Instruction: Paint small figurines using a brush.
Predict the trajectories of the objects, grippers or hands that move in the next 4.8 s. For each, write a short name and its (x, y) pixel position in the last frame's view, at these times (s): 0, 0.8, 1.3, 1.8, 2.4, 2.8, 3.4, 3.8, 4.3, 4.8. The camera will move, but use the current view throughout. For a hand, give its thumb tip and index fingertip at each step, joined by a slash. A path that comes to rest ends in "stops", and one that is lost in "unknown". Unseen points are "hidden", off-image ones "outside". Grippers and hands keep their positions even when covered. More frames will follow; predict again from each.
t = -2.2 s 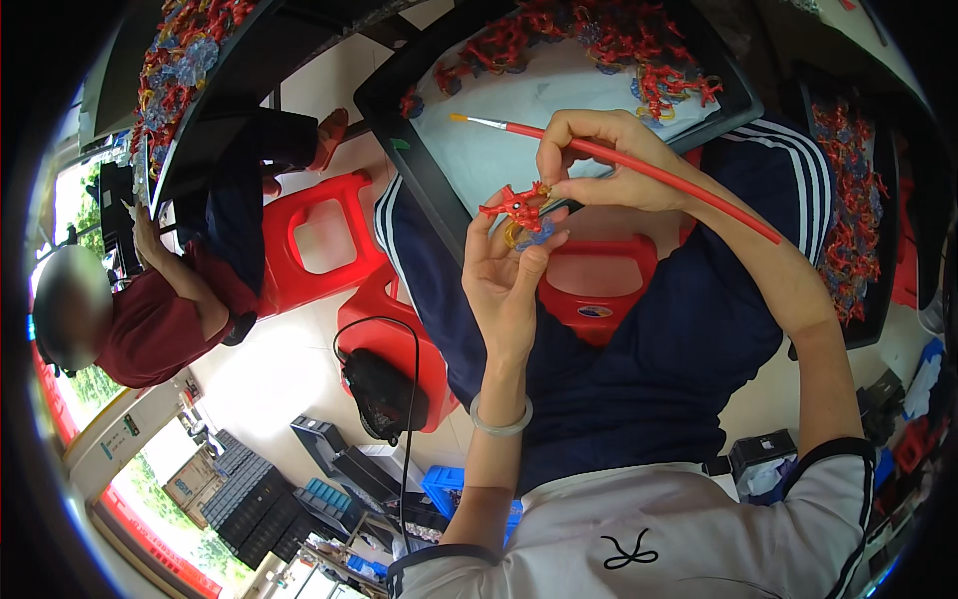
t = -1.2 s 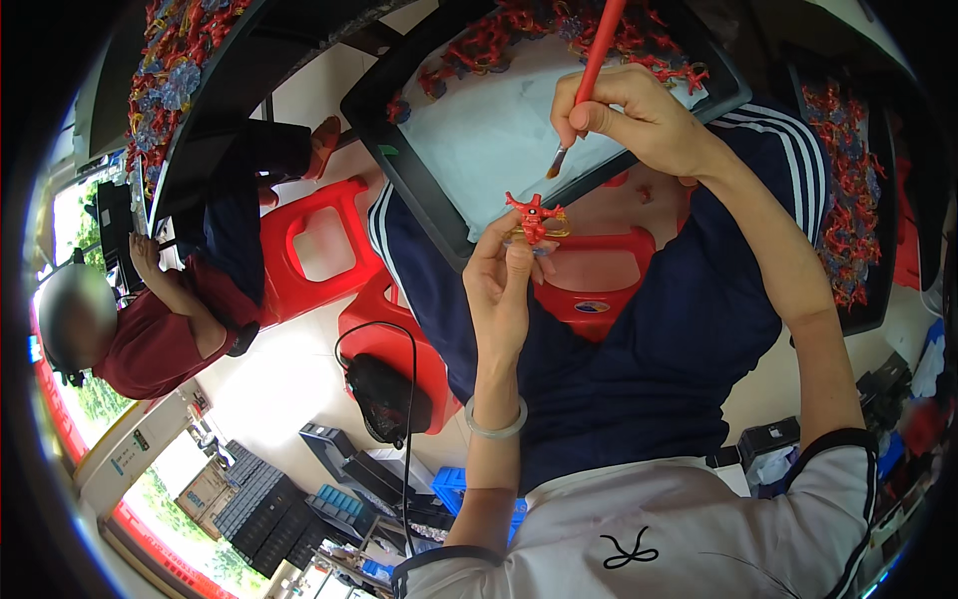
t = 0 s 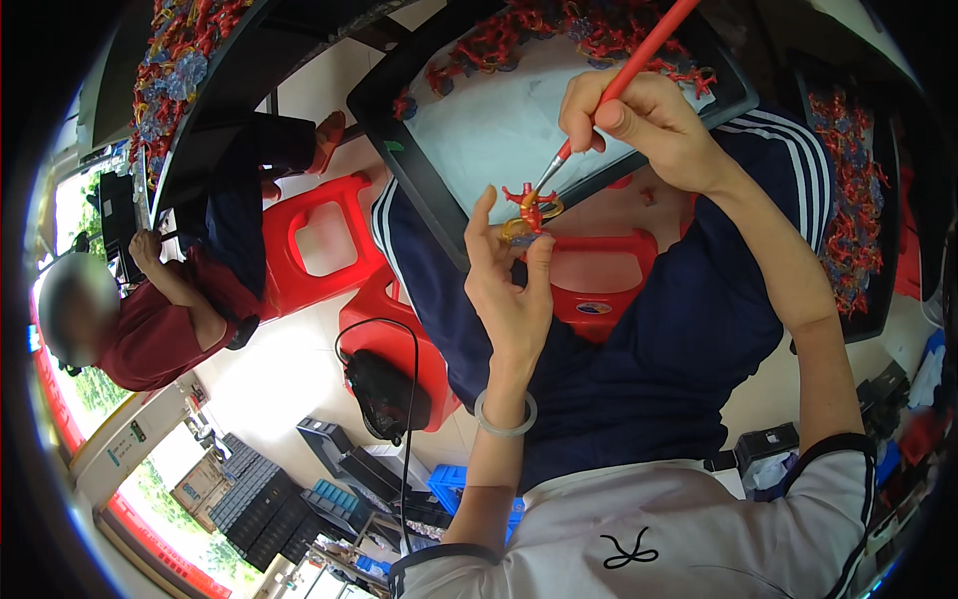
red-handled paintbrush: (618, 84) (640, 101) (622, 180) (635, 189) (608, 193) (622, 249) (646, 286) (639, 295) (646, 308) (646, 316)
red figurine with blue base: (528, 216) (529, 221) (535, 230) (543, 221) (526, 222) (549, 253) (587, 265) (578, 269) (592, 263) (589, 272)
left hand: (545, 234)/(504, 203) (551, 237)/(484, 208) (560, 243)/(497, 214) (573, 234)/(511, 201) (561, 251)/(497, 214) (582, 277)/(527, 227) (602, 292)/(576, 248) (594, 282)/(565, 244) (610, 277)/(589, 234) (608, 284)/(587, 237)
right hand: (590, 117)/(585, 148) (574, 177)/(576, 191) (531, 217)/(562, 183) (530, 209)/(564, 193) (528, 215)/(555, 187) (556, 240)/(578, 235) (586, 250)/(614, 263) (570, 253)/(597, 270) (575, 262)/(604, 275) (577, 269)/(604, 281)

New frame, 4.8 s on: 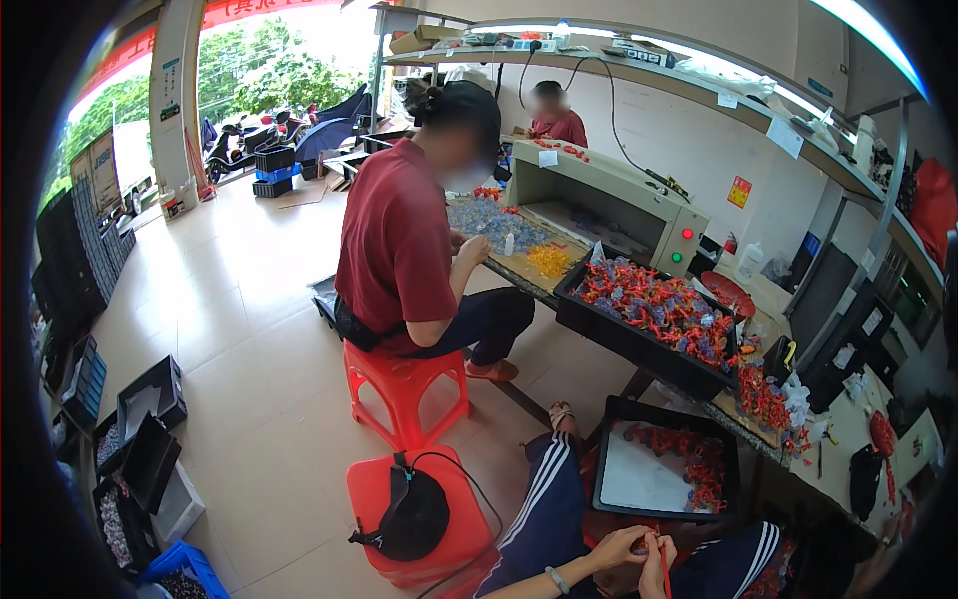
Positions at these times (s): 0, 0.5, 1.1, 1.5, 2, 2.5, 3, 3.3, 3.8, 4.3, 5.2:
red-handled paintbrush: (665, 569) (662, 564) (660, 563) (660, 565) (657, 566) (647, 565) stops
red figurine with blue base: (647, 542) (644, 541) (643, 542) (643, 543) (640, 542) (632, 543) (627, 542) stops

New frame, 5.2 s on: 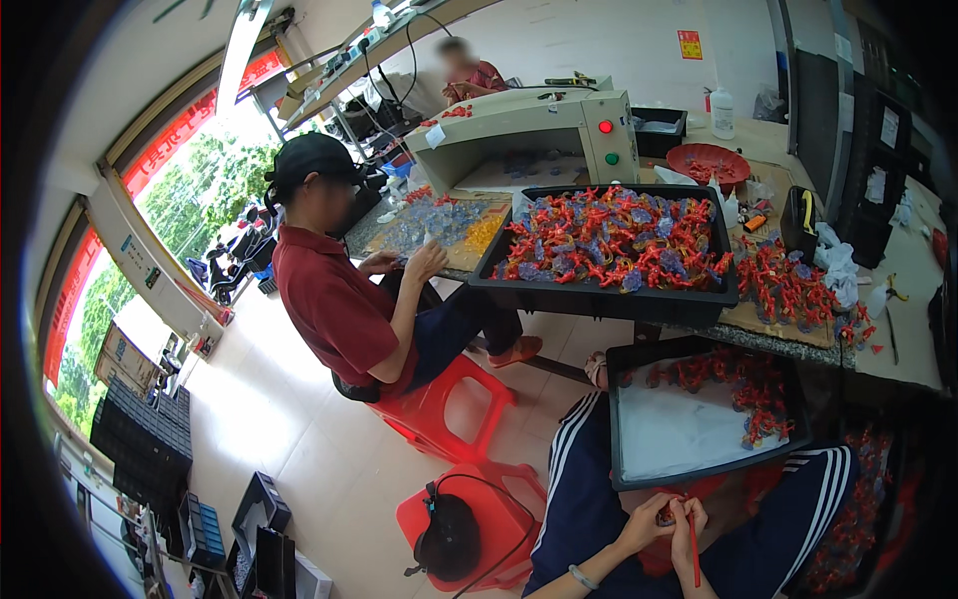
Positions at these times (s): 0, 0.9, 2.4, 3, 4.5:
red-handled paintbrush: (693, 538) (693, 538) (695, 538) (692, 537) (718, 516)
right hand: (677, 502)/(685, 516) (677, 500)/(686, 516) (678, 501)/(687, 517) (677, 502)/(685, 517) (687, 501)/(705, 502)

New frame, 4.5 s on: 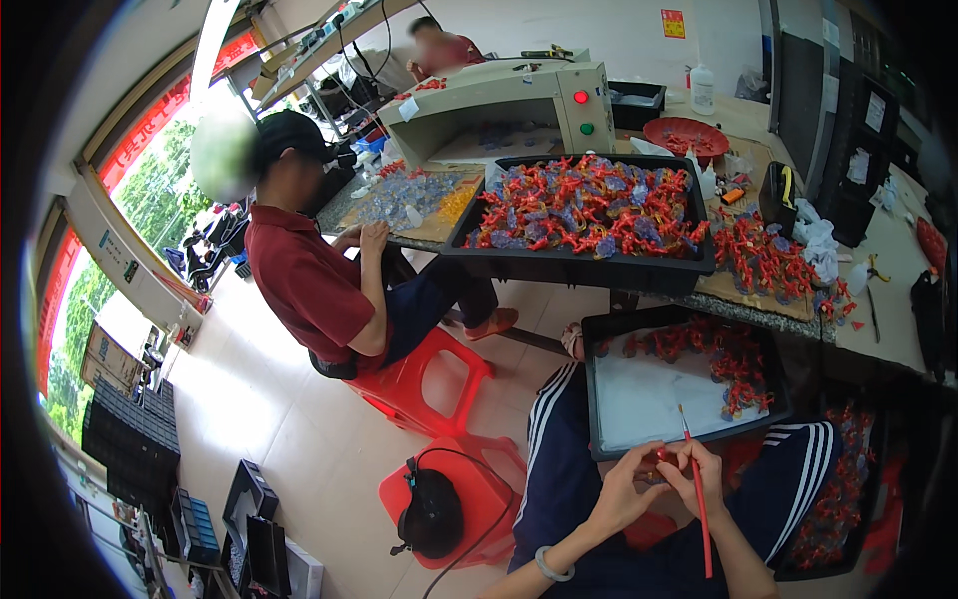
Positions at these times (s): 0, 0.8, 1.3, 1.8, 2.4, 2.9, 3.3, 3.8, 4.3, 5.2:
red-handled paintbrush: (698, 482) (752, 418) (736, 383) (745, 374) (746, 403) (745, 398) (726, 393) (728, 390) (732, 388) (738, 378)
red figurine with blue base: (659, 461) (655, 428) (656, 440) (654, 446) (650, 451) (653, 461) (655, 465) (651, 462) (647, 454) (643, 451)
left hand: (666, 485)/(661, 444) (665, 444)/(653, 409) (666, 457)/(658, 421) (666, 464)/(656, 430) (663, 467)/(648, 429) (663, 471)/(659, 439) (665, 480)/(661, 443) (658, 476)/(656, 441) (656, 468)/(651, 435) (658, 467)/(644, 431)
right hand: (665, 466)/(683, 468) (698, 424)/(693, 422) (688, 413)/(681, 426) (698, 398)/(694, 405) (690, 423)/(685, 429) (690, 430)/(687, 439) (692, 434)/(689, 445) (691, 426)/(684, 440) (689, 421)/(683, 432) (702, 397)/(693, 412)

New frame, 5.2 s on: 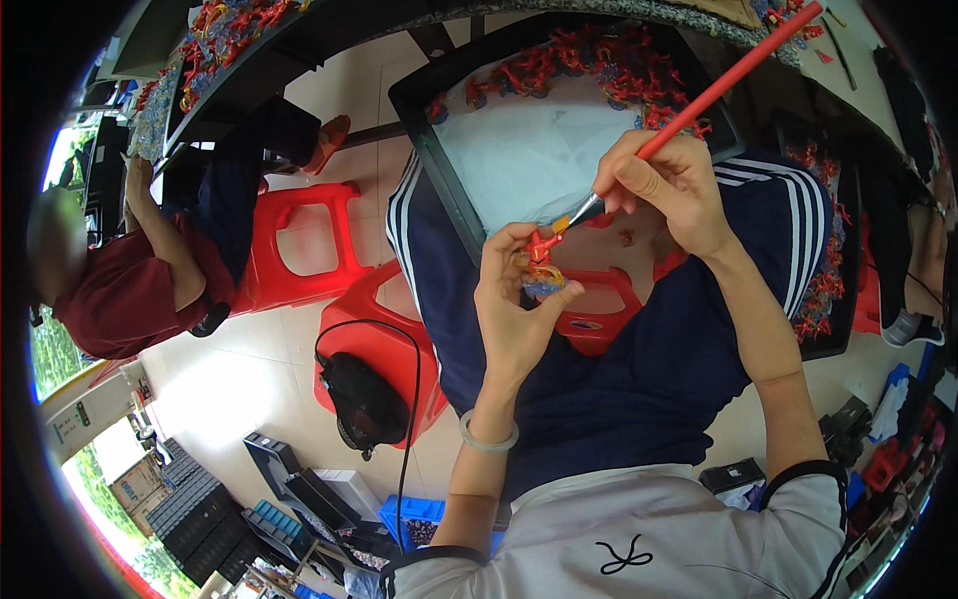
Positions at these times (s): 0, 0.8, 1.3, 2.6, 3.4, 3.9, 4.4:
red-handled paintbrush: (681, 120) (699, 177) (638, 261) (633, 262) (635, 247) (627, 262) (631, 252)
red figurine with blue base: (542, 261) (524, 248) (526, 244) (527, 253) (538, 246) (547, 255) (537, 250)
left hand: (575, 279)/(532, 229) (477, 269)/(528, 202) (516, 283)/(516, 200) (465, 243)/(513, 212) (506, 253)/(518, 250) (511, 256)/(517, 255) (513, 264)/(503, 259)
right hand: (615, 164)/(605, 190) (612, 215)/(596, 231) (557, 238)/(588, 230) (552, 248)/(607, 239) (557, 230)/(609, 223) (558, 230)/(597, 225) (558, 238)/(607, 222)

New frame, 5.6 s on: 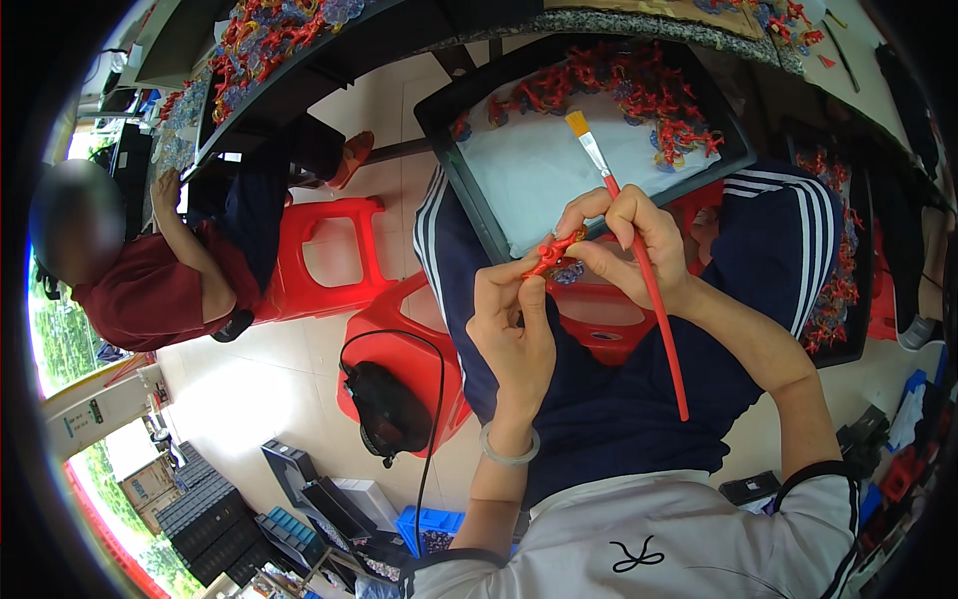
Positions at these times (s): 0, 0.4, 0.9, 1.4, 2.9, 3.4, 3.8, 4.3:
red-handled paintbrush: (645, 264) (646, 263) (638, 275) (853, 304) (762, 343) (690, 308) (692, 319) (740, 275)
red figurine with blue base: (557, 258) (559, 253) (550, 261) (835, 217) hidden hidden hidden hidden
red figurine with blue base: hidden hidden hidden hidden (538, 99) (617, 254) (586, 271) (604, 288)
left hand: (535, 272)/(528, 266) (543, 270)/(535, 262) (532, 275)/(529, 263) (538, 265)/(533, 243) (556, 119)/(545, 107) (613, 273)/(592, 253) (606, 295)/(569, 241) (615, 314)/(593, 251)
right hand: (578, 250)/(620, 240) (579, 247)/(623, 239) (566, 254)/(608, 242) (842, 227)/(866, 262) (713, 494)/(767, 373) (628, 267)/(667, 254) (649, 263)/(634, 249) (649, 299)/(644, 295)

